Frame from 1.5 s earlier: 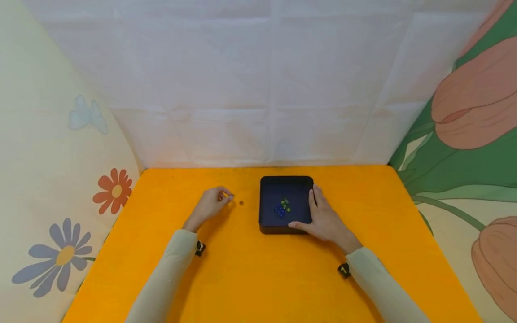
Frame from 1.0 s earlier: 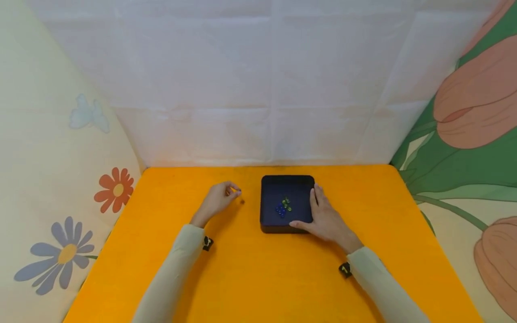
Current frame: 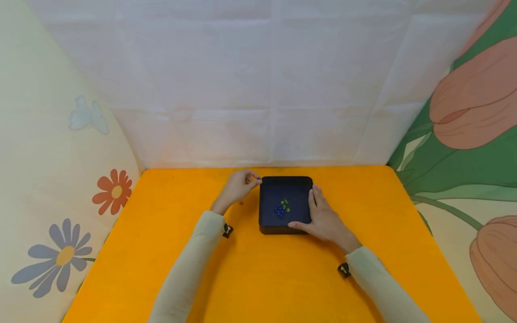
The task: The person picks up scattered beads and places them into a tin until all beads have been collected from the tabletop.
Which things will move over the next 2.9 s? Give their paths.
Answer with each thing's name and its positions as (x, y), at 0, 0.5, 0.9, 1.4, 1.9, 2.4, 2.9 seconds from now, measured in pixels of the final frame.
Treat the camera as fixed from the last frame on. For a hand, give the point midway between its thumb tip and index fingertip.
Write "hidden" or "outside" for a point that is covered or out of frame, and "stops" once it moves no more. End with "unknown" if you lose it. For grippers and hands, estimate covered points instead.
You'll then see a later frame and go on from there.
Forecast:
blue glass bead: (259, 179) (266, 175) (271, 173) (278, 173) (286, 171) (292, 173) (296, 175)
left hand: (252, 180) (259, 177) (263, 174) (271, 174) (279, 174) (285, 173) (289, 175)

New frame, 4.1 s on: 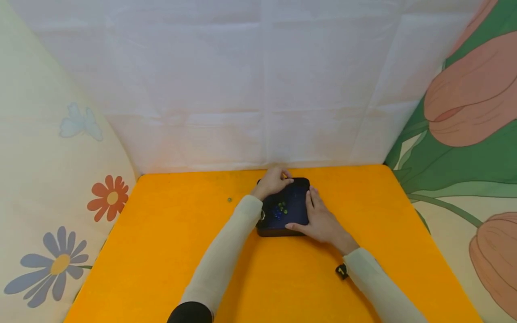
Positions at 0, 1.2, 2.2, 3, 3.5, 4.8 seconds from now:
left hand: (284, 180) (266, 175) (228, 191) (221, 200) stops

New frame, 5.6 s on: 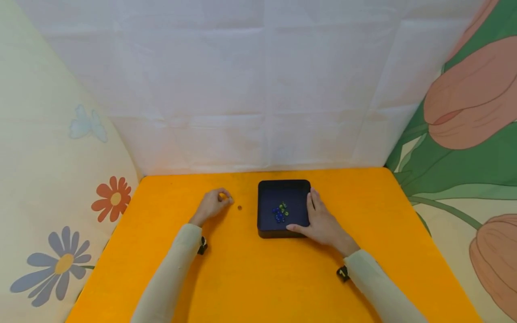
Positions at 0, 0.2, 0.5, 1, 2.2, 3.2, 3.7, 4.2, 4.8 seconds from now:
green glass bead: (231, 200) (232, 199) (233, 196) (239, 191) (268, 180) (285, 179) (292, 181) (295, 185) (295, 199)
left hand: (223, 199) (224, 197) (226, 194) (232, 190) (260, 180) (277, 179) (284, 181) stops

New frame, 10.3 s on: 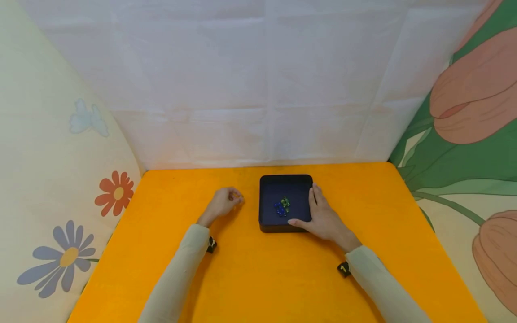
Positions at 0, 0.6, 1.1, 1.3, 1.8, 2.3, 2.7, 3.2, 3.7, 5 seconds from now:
brownish glass bead: (242, 199) (246, 192) (251, 187) (254, 185) (264, 181) (278, 178) (287, 176) (292, 177) (296, 179) (297, 203)
left hand: (234, 198) (238, 192) (243, 186) (245, 185) (256, 181) (270, 179) (280, 176) (284, 177) stops

